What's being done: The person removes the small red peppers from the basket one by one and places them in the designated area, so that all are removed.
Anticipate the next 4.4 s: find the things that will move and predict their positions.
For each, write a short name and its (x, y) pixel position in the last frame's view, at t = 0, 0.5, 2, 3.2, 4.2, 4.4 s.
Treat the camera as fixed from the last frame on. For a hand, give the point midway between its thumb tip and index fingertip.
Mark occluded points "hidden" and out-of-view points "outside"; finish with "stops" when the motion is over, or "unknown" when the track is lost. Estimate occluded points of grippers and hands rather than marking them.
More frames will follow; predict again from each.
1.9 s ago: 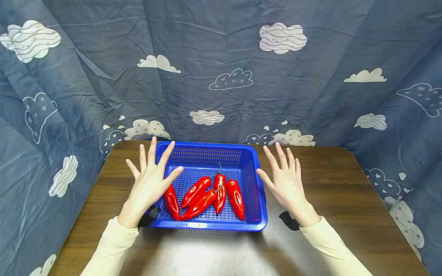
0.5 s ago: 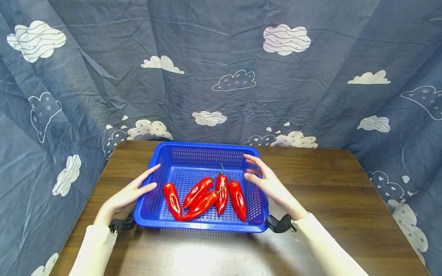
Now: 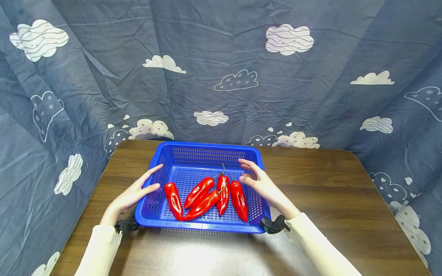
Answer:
small red pepper: (239, 200) (239, 200) (234, 201) (229, 192) (241, 186) (245, 183)
right hand: (246, 169) (243, 172) (234, 187) (232, 179) (245, 170) (249, 168)

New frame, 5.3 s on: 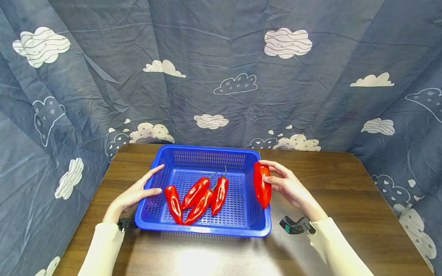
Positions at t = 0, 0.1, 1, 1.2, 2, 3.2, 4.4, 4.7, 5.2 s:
small red pepper: (262, 184) (265, 184) (276, 188) (278, 188) (279, 193) stops
right hand: (266, 170) (268, 170) (280, 172) (281, 173) (283, 179) (284, 181) (287, 171) (282, 170) (273, 166)

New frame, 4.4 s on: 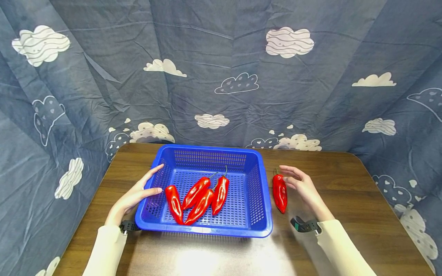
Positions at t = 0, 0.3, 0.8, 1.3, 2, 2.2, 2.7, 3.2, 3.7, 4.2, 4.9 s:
right hand: (288, 171) (283, 170) (275, 167) (262, 166) (245, 170) (242, 171) (234, 172) (230, 175) (229, 180) (226, 183) (226, 183)

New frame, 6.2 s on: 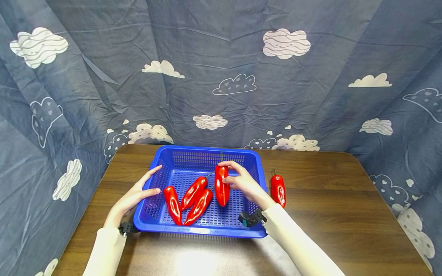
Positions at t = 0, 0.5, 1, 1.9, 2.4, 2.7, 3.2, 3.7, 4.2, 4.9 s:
small red pepper: (222, 185) (230, 184) (244, 182) (264, 183) (275, 185) (281, 186) (287, 187) (293, 188) (296, 189) (296, 191)
right hand: (228, 172) (236, 170) (249, 169) (270, 169) (279, 171) (285, 172) (292, 174) (298, 174) (302, 176) (300, 178)

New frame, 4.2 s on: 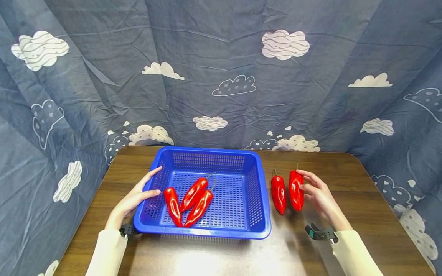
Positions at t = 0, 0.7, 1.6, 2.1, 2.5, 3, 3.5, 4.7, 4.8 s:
right hand: (302, 177) (301, 179) (299, 181) (296, 182) (301, 179) (305, 174) (295, 170) (263, 167) (260, 168)

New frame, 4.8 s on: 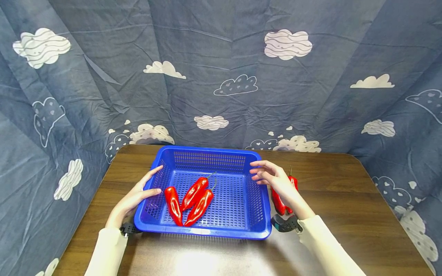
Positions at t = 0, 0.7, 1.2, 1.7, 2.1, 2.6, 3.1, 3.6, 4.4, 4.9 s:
small red pepper: (200, 207) (200, 207) (200, 207) (200, 207) (200, 207) (200, 207) (199, 208) (200, 207) (202, 200) (206, 196)
right hand: (261, 168) (245, 175) (235, 177) (225, 182) (220, 185) (216, 193) (212, 197) (213, 196) (214, 188) (213, 183)

